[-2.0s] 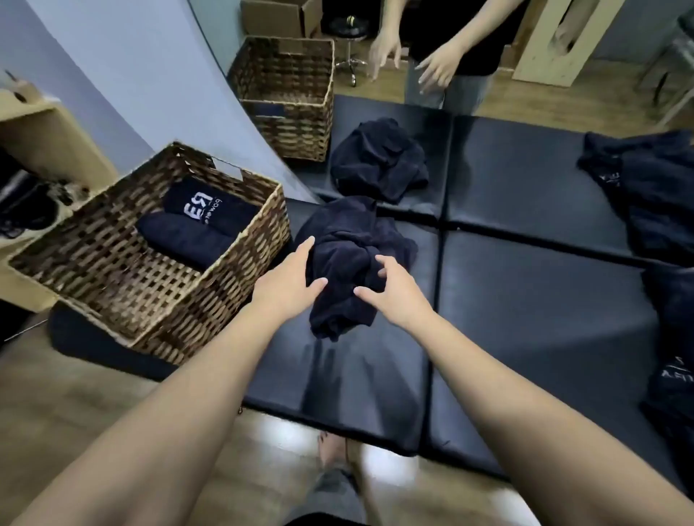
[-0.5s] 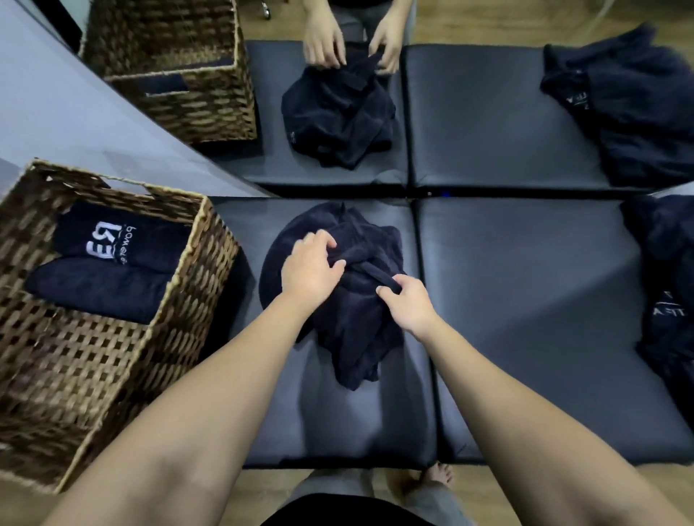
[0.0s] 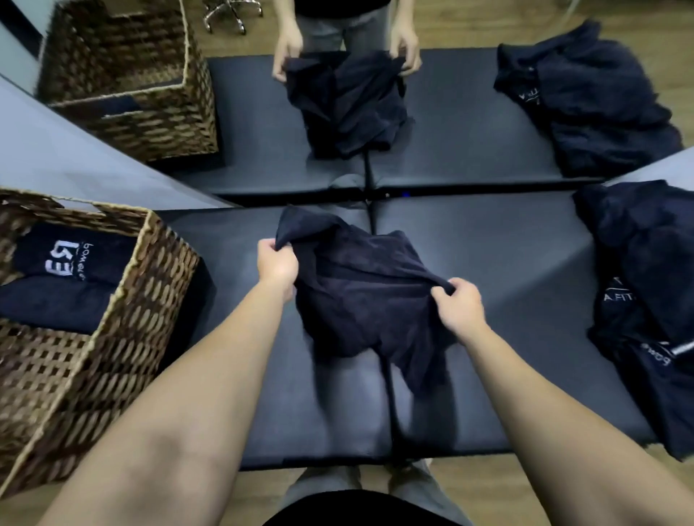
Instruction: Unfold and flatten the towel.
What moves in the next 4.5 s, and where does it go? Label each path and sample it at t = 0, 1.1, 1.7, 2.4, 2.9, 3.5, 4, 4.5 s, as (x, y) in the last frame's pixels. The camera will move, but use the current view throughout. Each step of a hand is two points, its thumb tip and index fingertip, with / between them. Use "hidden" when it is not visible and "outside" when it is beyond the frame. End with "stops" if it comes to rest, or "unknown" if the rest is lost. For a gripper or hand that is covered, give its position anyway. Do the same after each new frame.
dark navy towel with white logo: (367, 295) (410, 304) (412, 311) (443, 301) (471, 278) (576, 135) (534, 85) (526, 124)
left hand: (286, 245)/(286, 245) (356, 251)/(380, 235) (398, 230)/(394, 234) (461, 200)/(431, 225) (496, 79)/(422, 129) outside unknown
right hand: (438, 290)/(439, 299) (379, 225)/(384, 226) (413, 239)/(398, 247) (465, 209)/(458, 214) (524, 133)/(512, 154) unknown

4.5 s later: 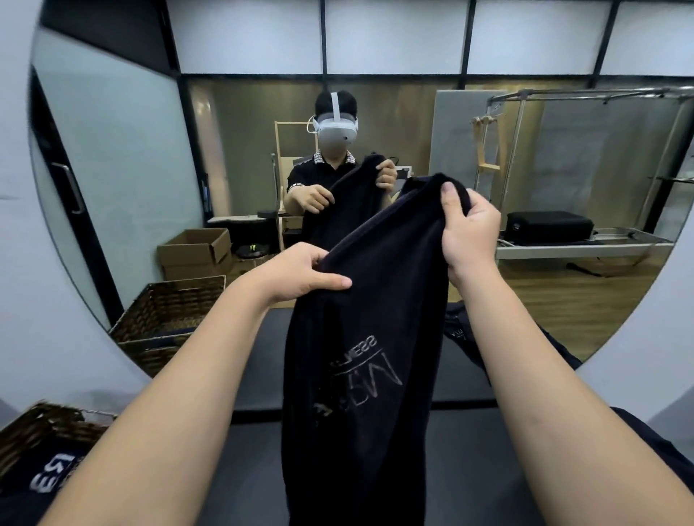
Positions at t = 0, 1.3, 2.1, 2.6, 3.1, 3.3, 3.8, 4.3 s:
dark navy towel with white logo: (363, 363) (390, 377) (388, 370) (394, 380) (396, 379) (406, 376) (410, 387) (410, 398)
left hand: (347, 284)/(344, 281) (310, 295)/(293, 298) (279, 267)/(266, 271) (274, 269)/(257, 279) (245, 277)/(260, 266) (243, 280)/(258, 270) (257, 259)/(276, 253) (284, 244)/(274, 278)
right hand: (450, 186)/(439, 208) (587, 195)/(565, 196) (628, 205)/(608, 207) (629, 212)/(605, 214) (630, 224)/(611, 224) (643, 232)/(626, 232) (657, 254)/(643, 253) (653, 270)/(641, 271)

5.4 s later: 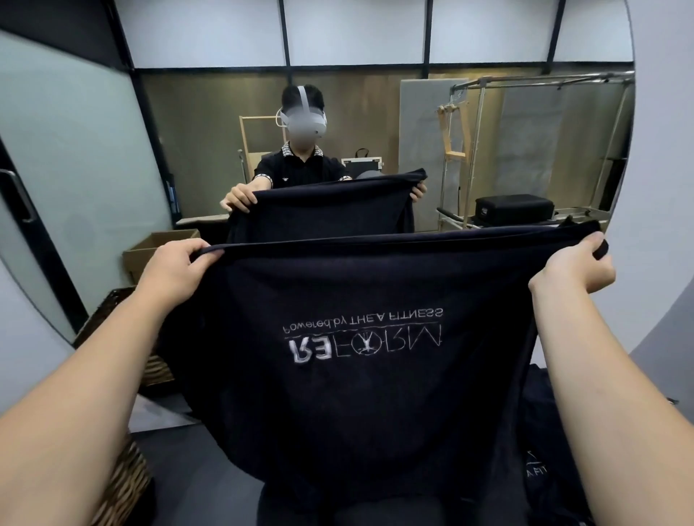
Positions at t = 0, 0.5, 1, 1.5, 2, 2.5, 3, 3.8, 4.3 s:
dark navy towel with white logo: (369, 374) (378, 388) (373, 374) (365, 385) (338, 508) outside outside outside outside
left hand: (218, 254)/(215, 265) (221, 241)/(190, 270) (203, 196)/(162, 233) (164, 179)/(117, 231) outside outside (210, 360)/(181, 383) outside/(275, 497) outside
right hand: (600, 239)/(586, 238) (616, 237)/(597, 236) (621, 223)/(599, 224) (639, 224)/(613, 234) outside outside (500, 345)/(492, 361) (353, 515)/(358, 487) outside

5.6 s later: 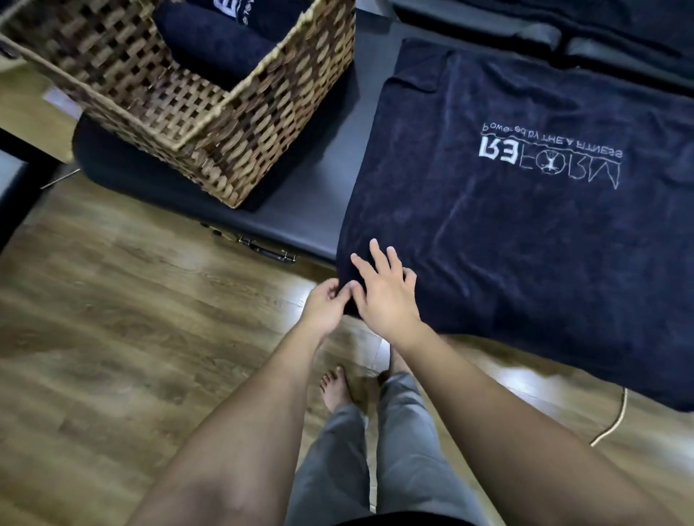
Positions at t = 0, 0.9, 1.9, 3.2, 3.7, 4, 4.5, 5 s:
dark navy towel with white logo: (537, 217) (523, 209) (523, 209) (523, 209) (535, 189) (546, 181) (528, 186) (494, 207)
left hand: (349, 280)/(347, 296) (343, 233)/(344, 236) (397, 63)/(383, 34) (588, 117)/(585, 100) (687, 107)/(675, 108) outside outside outside
right hand: (355, 282)/(357, 257) (367, 247)/(377, 224) (434, 54)/(428, 51) (619, 129)/(625, 120) outside outside outside outside

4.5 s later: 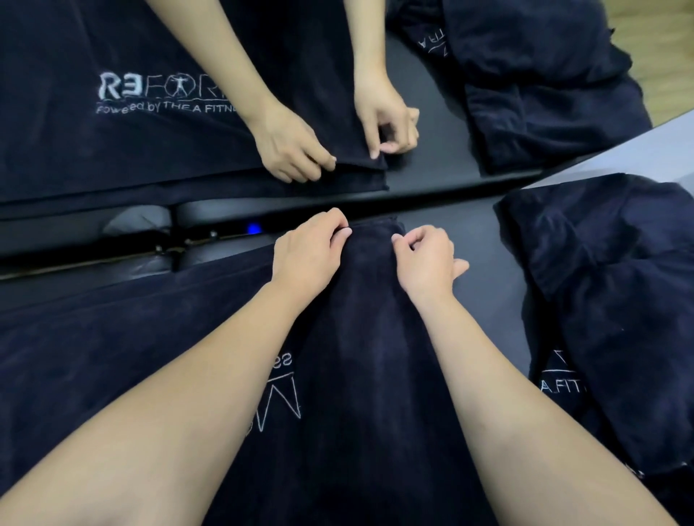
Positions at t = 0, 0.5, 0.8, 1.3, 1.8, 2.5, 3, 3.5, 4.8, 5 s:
dark navy towel with white logo: (222, 418) (211, 447) (211, 447) (211, 447) (211, 447) (197, 470) (229, 495) (263, 502) outside outside
left hand: (344, 226)/(339, 231) (358, 269)/(356, 255) (354, 303)/(343, 264) (370, 467)/(363, 408) outside outside outside outside outside outside
right hand: (401, 235)/(403, 248) (377, 266)/(386, 242) (384, 297)/(396, 265) (411, 463)/(427, 416) outside outside outside outside outside outside

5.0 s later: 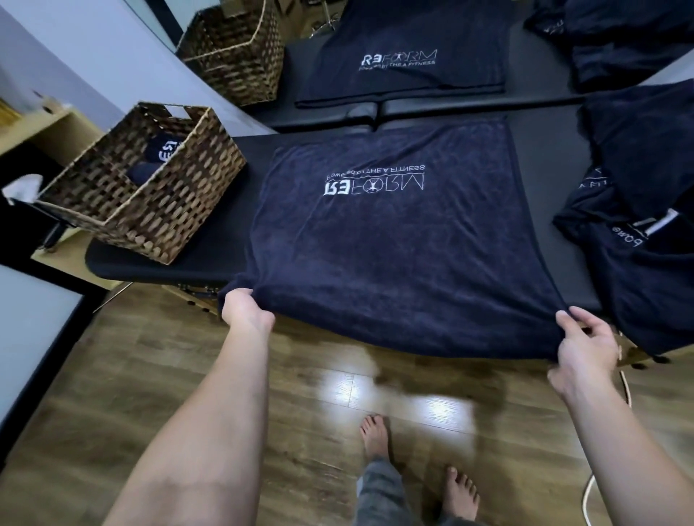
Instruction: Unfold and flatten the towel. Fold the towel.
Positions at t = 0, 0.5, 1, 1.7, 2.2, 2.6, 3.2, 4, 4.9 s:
dark navy towel with white logo: (390, 236) (386, 233) (397, 223) (395, 202) (392, 182) (391, 178) (387, 195) stops
left hand: (261, 297)/(252, 283) (236, 269)/(237, 268) (213, 229)/(212, 228) (228, 180)/(212, 182) (246, 140)/(235, 141) (258, 131)/(252, 126) (312, 131)/(293, 132) (315, 166)/(300, 164) (271, 179)/(266, 194)
right hand: (557, 308)/(567, 304) (566, 302)/(578, 297) (608, 263)/(622, 255) (592, 193)/(594, 192) (564, 131)/(568, 132) (535, 97)/(536, 95) (470, 126)/(475, 120) (434, 149)/(445, 140) (292, 151)/(297, 146)

